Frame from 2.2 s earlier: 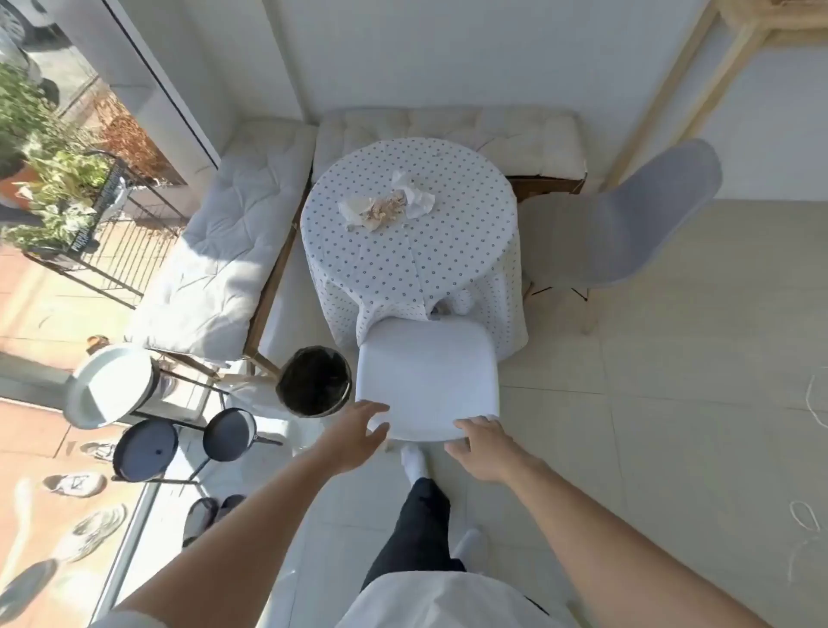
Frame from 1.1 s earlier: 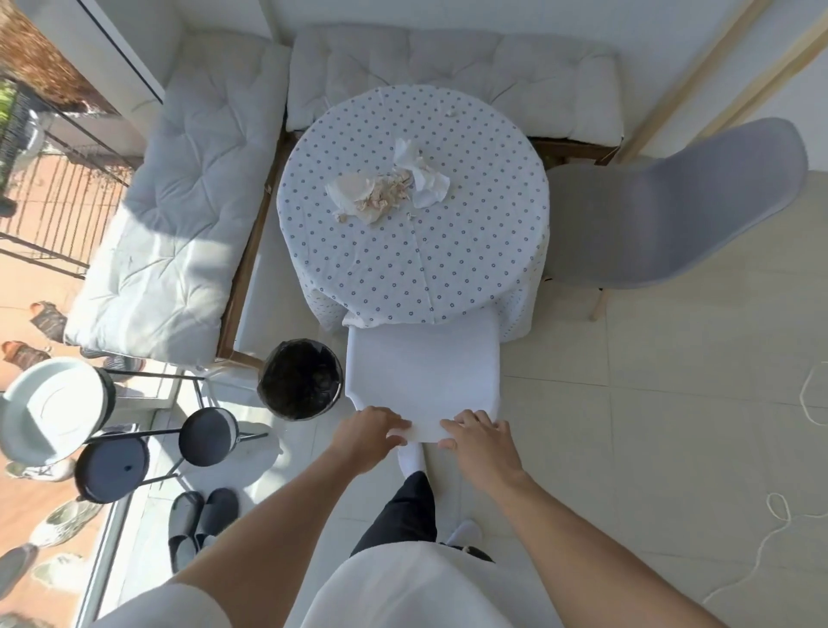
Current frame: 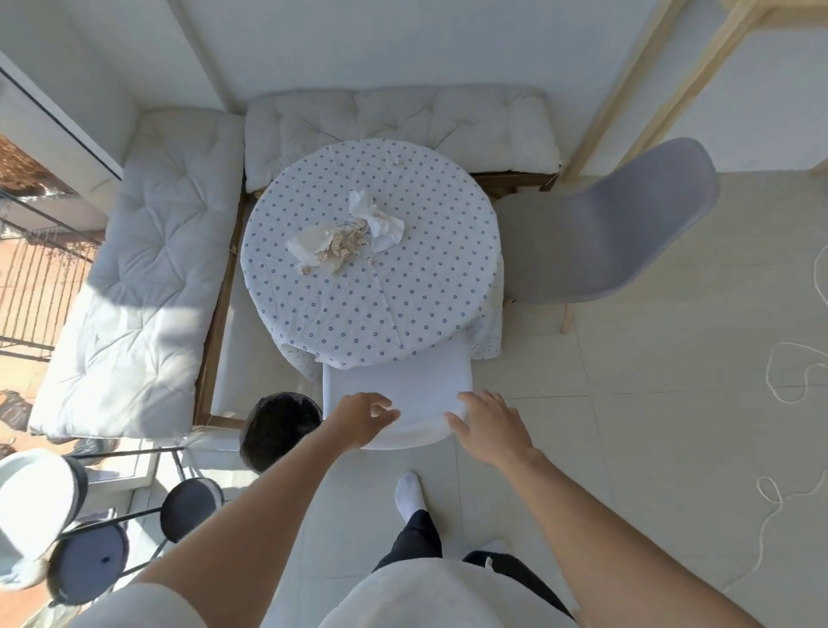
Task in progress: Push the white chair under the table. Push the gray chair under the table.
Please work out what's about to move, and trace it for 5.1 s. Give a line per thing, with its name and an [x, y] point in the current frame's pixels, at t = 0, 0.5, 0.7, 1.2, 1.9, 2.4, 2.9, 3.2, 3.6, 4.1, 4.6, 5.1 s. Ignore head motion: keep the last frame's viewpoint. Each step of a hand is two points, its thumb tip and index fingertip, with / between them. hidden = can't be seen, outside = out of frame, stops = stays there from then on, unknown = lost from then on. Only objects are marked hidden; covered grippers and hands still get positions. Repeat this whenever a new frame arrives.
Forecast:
gray chair: [595, 237] [595, 237] [595, 237] [595, 237] [595, 237] [595, 237] [595, 237] [595, 237] [596, 222] [593, 222] [590, 220] [563, 225]
left hand: [400, 412]/[389, 406] [521, 357]/[507, 347] [604, 350]/[583, 335] [760, 324]/[727, 306] [764, 201]/[737, 202] [713, 167]/[692, 174] [697, 162]/[681, 170] [711, 169]/[693, 178] [726, 176]/[708, 186] [725, 180]/[698, 191] [712, 178]/[687, 190] [672, 190]/[650, 199]
right hand: [450, 411]/[460, 394] [640, 371]/[650, 352] [743, 372]/[747, 347] outside outside [804, 138]/[792, 129] [721, 129]/[699, 126] [717, 138]/[691, 139] [721, 148]/[697, 153] [708, 154]/[686, 157] [699, 155]/[678, 157] [662, 163]/[644, 165]

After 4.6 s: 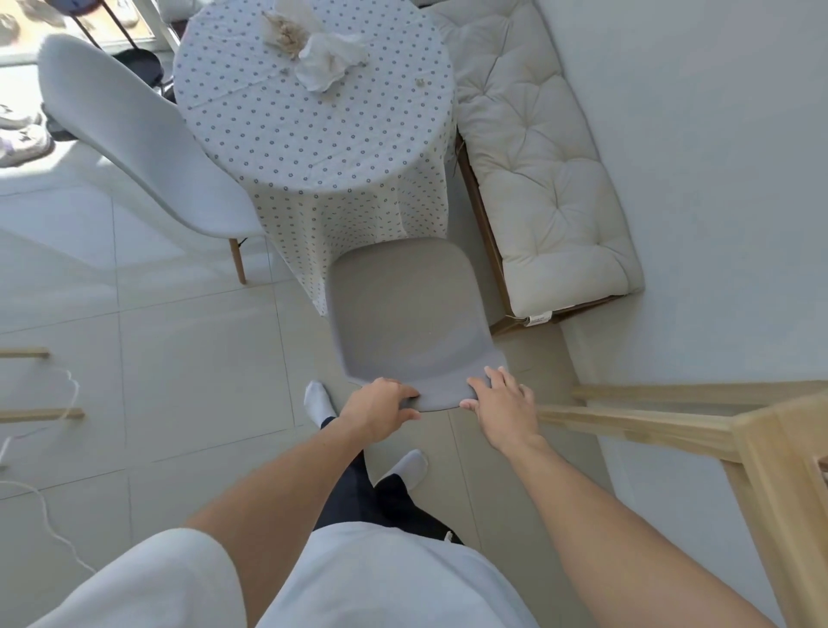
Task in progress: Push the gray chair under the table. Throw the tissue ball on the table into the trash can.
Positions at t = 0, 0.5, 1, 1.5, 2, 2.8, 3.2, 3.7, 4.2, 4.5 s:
gray chair: [411, 324] [392, 288] [384, 256] [380, 234] [379, 225] [388, 248] stops
left hand: [420, 410]/[414, 391] [390, 352]/[387, 338] [369, 302]/[372, 290] [354, 253]/[359, 243] [349, 235]/[351, 239] [123, 24]/[144, 33] outside/[10, 8] outside outside outside
right hand: [465, 397]/[471, 383] [436, 342]/[444, 332] [418, 293]/[426, 285] [406, 247]/[411, 242] [400, 229]/[416, 230] [261, 35]/[294, 43] [206, 23]/[237, 32] [174, 22]/[212, 38] outside/[225, 12] outside/[262, 18]

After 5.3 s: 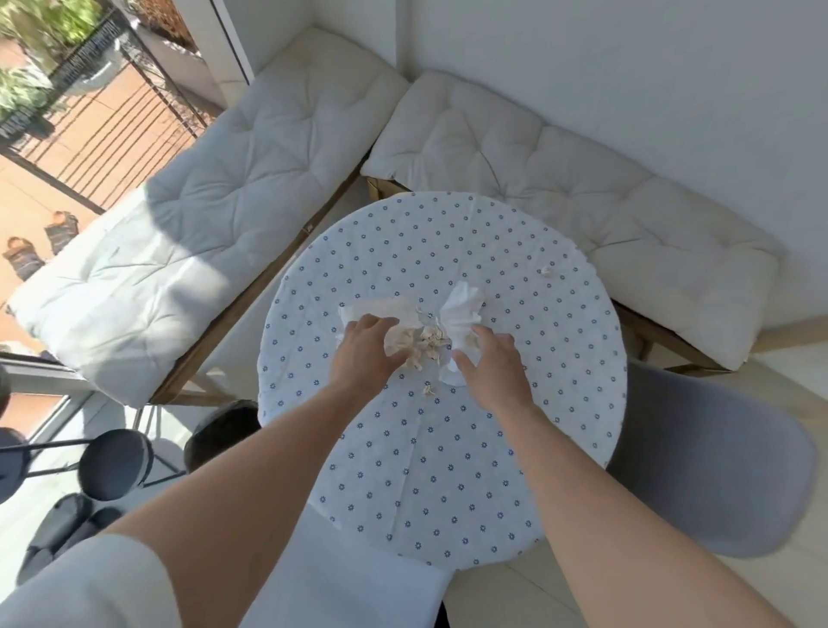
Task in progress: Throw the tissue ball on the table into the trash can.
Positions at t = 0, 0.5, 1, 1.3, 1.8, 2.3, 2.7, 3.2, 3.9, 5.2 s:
crumpled white tissue: [461, 324] [465, 326] [479, 364] [469, 393] [414, 404] [284, 441] [241, 465] [260, 462] [262, 448] [262, 448]
torn beige tissue sheet: [375, 313] [399, 334] [378, 367] [372, 381] [276, 422] [123, 500] [109, 503] [153, 486] [180, 467] hidden
crumpled tissue ball: hidden hidden [378, 371] [382, 411] stops
left hand: [409, 349]/[395, 319] [396, 353]/[398, 337] [377, 371]/[366, 365] [354, 385]/[349, 385] [244, 434]/[243, 435] [83, 513]/[82, 514] [74, 505]/[76, 504] [134, 492]/[138, 486] [170, 477]/[175, 466] [213, 455]/[233, 443]
right hand: [458, 351]/[473, 330] [474, 356]/[467, 348] [485, 394]/[479, 382] [478, 436]/[469, 426] [408, 477]/[400, 468] [221, 516]/[215, 529] [158, 507]/[157, 520] [207, 473]/[206, 482] [217, 465]/[210, 469] [374, 515]/[388, 487]

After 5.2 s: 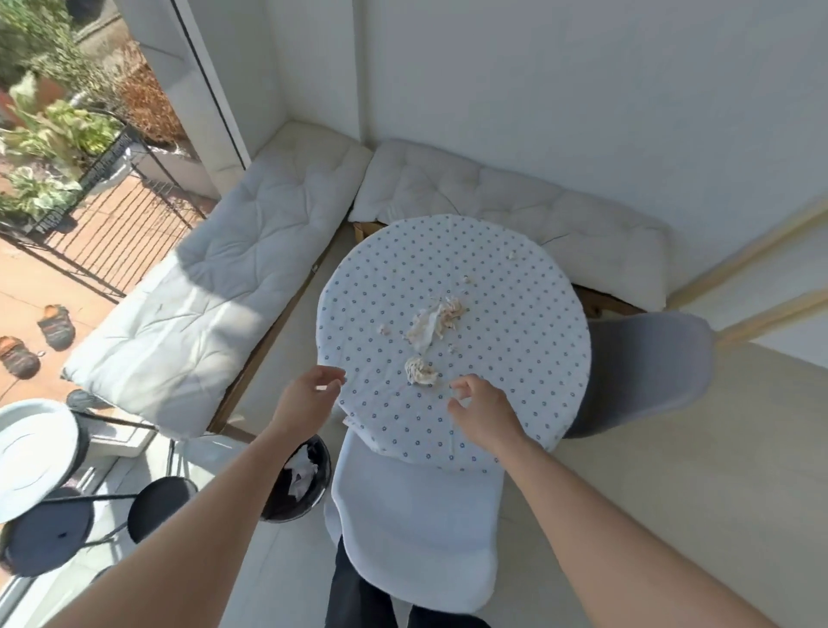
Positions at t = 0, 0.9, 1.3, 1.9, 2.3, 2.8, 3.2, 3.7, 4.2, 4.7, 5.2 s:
crumpled tissue ball: [420, 373] [416, 370] [430, 379] [434, 377] [374, 395] [284, 431] [267, 452] [255, 460] hidden hidden hidden
flat beige tissue piece: [424, 328] [424, 328] [433, 331] [396, 349] [301, 389] [217, 448] [222, 467] [224, 467] hidden hidden hidden
left hand: [338, 382]/[346, 376] [410, 333]/[397, 323] [415, 341]/[418, 335] [380, 360]/[381, 353] [287, 406]/[285, 399] [196, 464]/[197, 461] [205, 484]/[207, 478] [230, 500]/[223, 488] [206, 482]/[210, 469] [264, 405]/[269, 395] [397, 332]/[392, 324]
right hand: [452, 397]/[454, 385] [411, 373]/[415, 357] [430, 378]/[431, 365] [431, 381]/[435, 369] [368, 399]/[373, 386] [274, 439]/[282, 426] [268, 451]/[271, 448] [268, 473]/[277, 460] [288, 451]/[296, 436] [393, 394]/[404, 379] [468, 340]/[477, 331]

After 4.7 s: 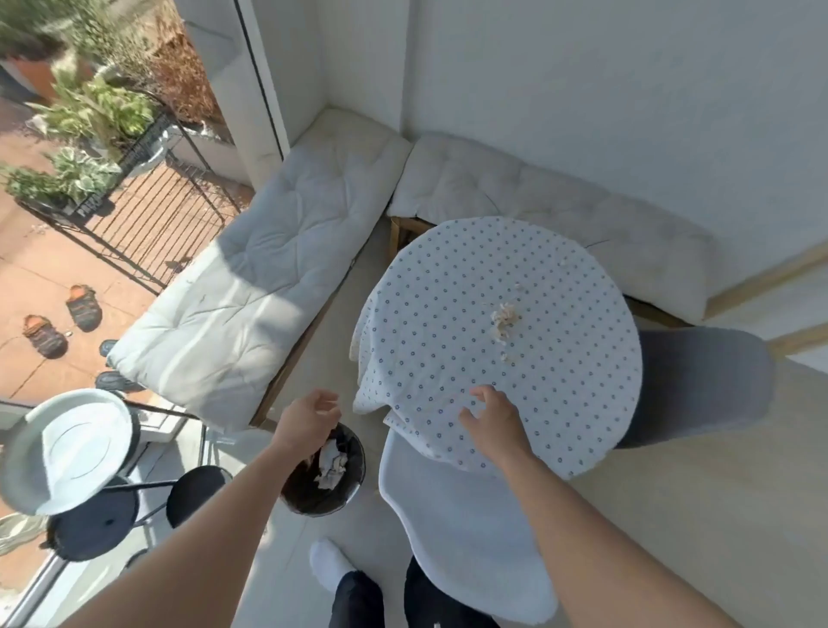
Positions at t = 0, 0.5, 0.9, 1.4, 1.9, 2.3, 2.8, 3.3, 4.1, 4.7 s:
clump of shredded tissue: [503, 320] [503, 320] [503, 320] [501, 326] [496, 340] [510, 336] [492, 317] [458, 348] [344, 460] [326, 473]
small tissue shreds: hidden hidden hidden [503, 336] [472, 344] [489, 349] [487, 352] [398, 363] [273, 479] [254, 502]
left hand: [336, 413]/[337, 401] [460, 341]/[453, 333] [512, 361]/[485, 325] [506, 339]/[503, 335] [474, 346]/[475, 344] [491, 351]/[494, 340] [486, 354]/[490, 350] [407, 363]/[407, 359] [279, 477]/[281, 471] [256, 499]/[257, 484]
right hand: [464, 408]/[471, 391] [531, 352]/[537, 342] [527, 307]/[534, 289] [508, 302]/[506, 297] [504, 329]/[504, 328] [521, 323]/[523, 320] [506, 308]/[500, 298] [468, 333]/[465, 331] [327, 446]/[328, 446] [310, 470]/[317, 459]

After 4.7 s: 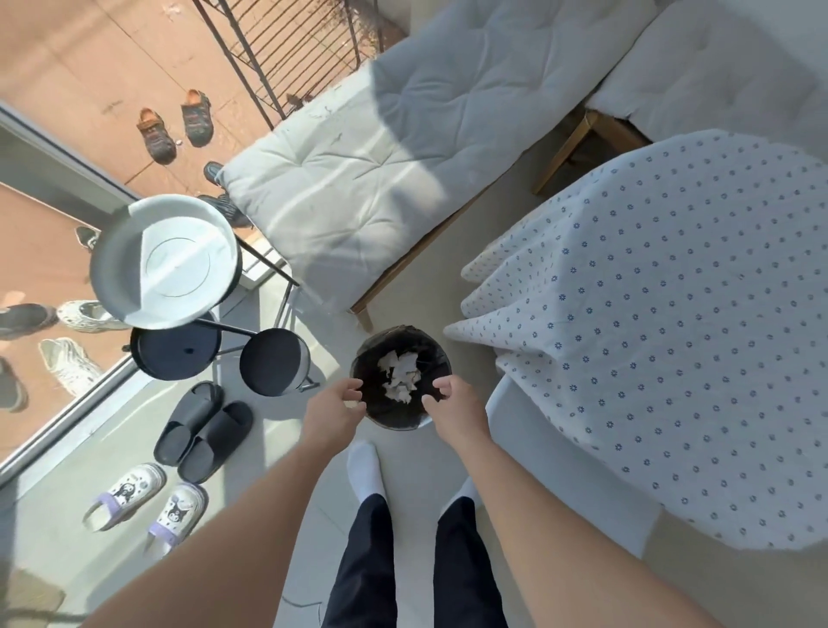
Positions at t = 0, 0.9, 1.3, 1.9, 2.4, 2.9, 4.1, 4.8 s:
tiny tissue wad: outside outside outside outside outside [762, 301] [627, 379] [437, 386]
thin tissue sliver: [731, 271] [731, 271] [731, 271] [731, 271] [731, 271] [729, 271] [496, 332] hidden
left hand: [357, 403]/[359, 384] [570, 338]/[571, 328] [694, 307]/[682, 303] [725, 314]/[727, 311] [738, 267]/[734, 267] [731, 289]/[755, 258] [519, 336]/[528, 337] [395, 387]/[396, 372]
right hand: [426, 395]/[435, 384] [759, 414]/[757, 402] [788, 342]/[790, 333] outside outside [768, 325]/[779, 287] [618, 382]/[620, 379] [447, 399]/[448, 391]

